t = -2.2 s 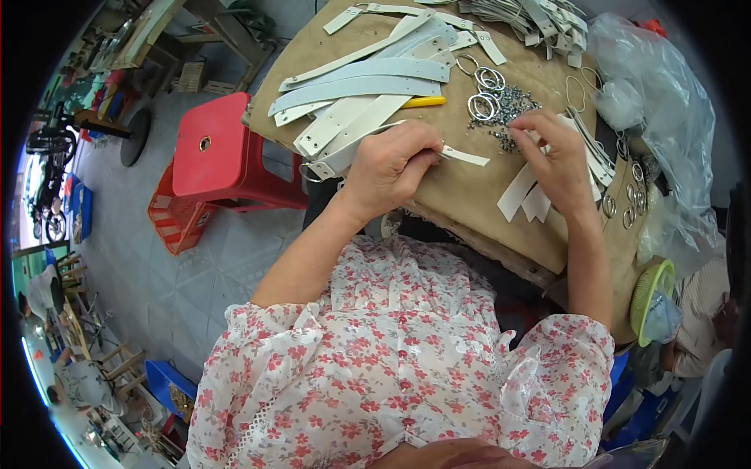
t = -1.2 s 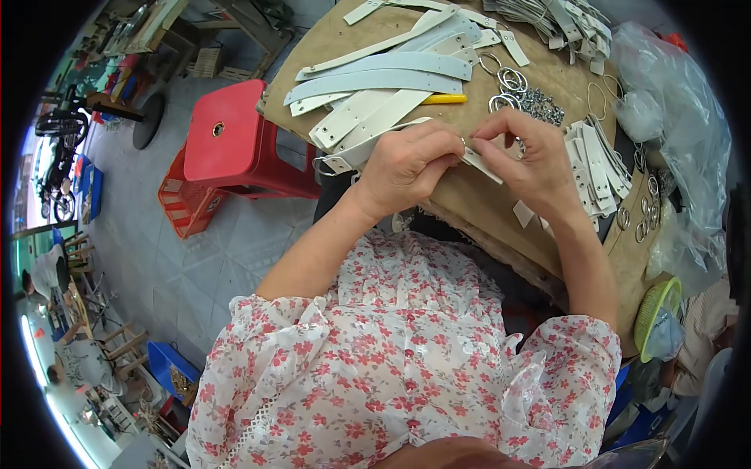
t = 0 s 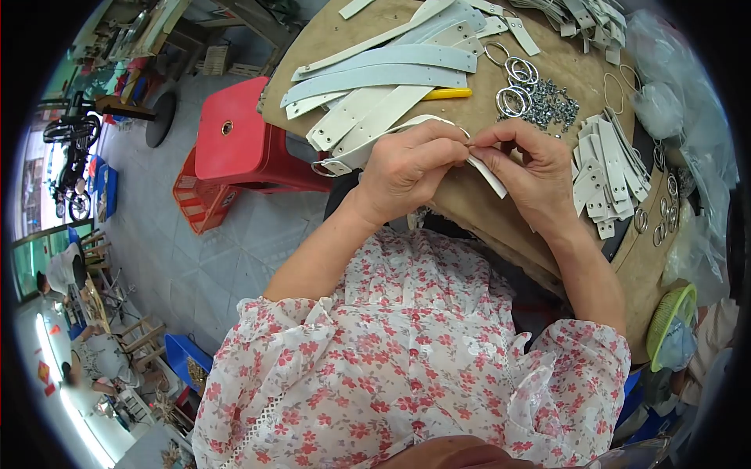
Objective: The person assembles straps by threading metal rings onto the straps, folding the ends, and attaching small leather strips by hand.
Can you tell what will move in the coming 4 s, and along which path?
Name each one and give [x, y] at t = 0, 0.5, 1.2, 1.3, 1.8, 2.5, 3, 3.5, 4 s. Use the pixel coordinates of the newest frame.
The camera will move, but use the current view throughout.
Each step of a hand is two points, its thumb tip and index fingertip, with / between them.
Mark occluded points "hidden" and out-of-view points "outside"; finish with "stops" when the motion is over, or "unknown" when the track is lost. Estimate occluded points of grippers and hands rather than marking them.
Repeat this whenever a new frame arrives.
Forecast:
white leather strap with metal rings and end tab: [407, 123] [407, 123] [408, 121] [409, 121] [409, 121] [406, 118] [404, 115] [393, 121] [380, 122]
left hand: [451, 158]/[463, 153] [452, 156]/[462, 153] [452, 157]/[461, 152] [452, 156]/[461, 151] [451, 155]/[463, 153] [447, 149]/[457, 144] [446, 145]/[455, 137] [452, 144]/[461, 127] [450, 144]/[456, 132]

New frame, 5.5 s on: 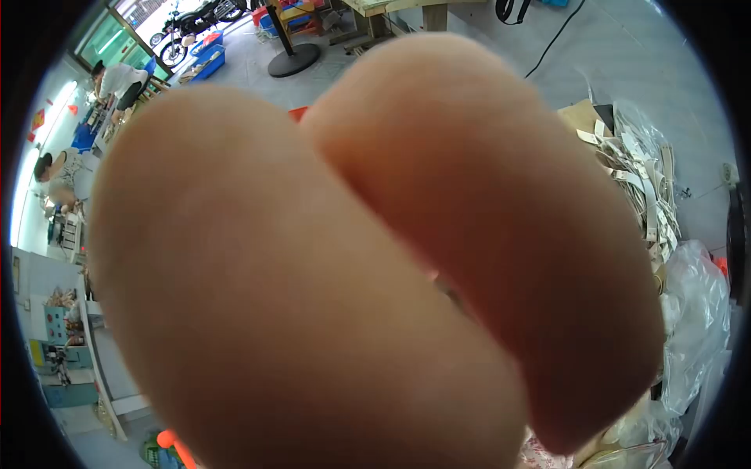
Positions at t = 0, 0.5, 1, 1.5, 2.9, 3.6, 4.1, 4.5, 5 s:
white leather strap with metal rings and end tab: hidden [528, 232] [531, 232] [537, 233] [543, 239] [563, 245] [568, 269] [564, 290] [563, 289]
left hand: [400, 334]/[396, 363] outside unknown
right hand: [563, 276]/[567, 273] [563, 274]/[568, 274] [564, 272]/[568, 274] [566, 275]/[572, 273] [568, 281]/[572, 277] [598, 281]/[605, 273] [593, 327]/[596, 312] [607, 338]/[611, 316] unknown

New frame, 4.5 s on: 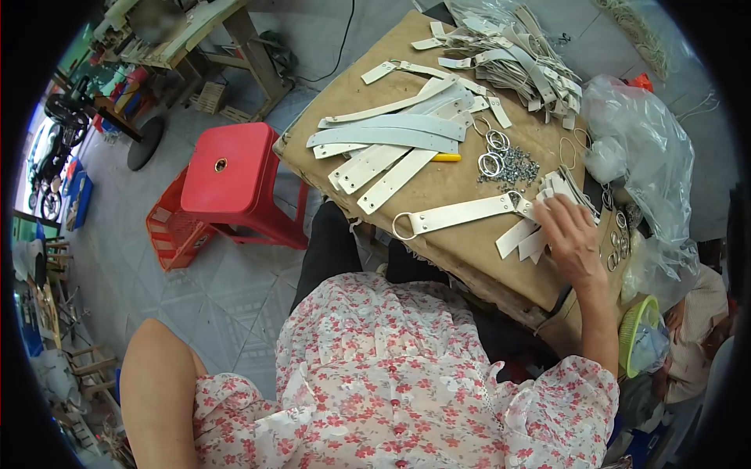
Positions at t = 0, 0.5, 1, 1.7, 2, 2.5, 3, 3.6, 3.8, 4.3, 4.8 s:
white leather strap with metal rings and end tab: [472, 211] [470, 211] [470, 211] [470, 211] [470, 211] [472, 209] [442, 171] [436, 183] [428, 184] [434, 168] [431, 169]

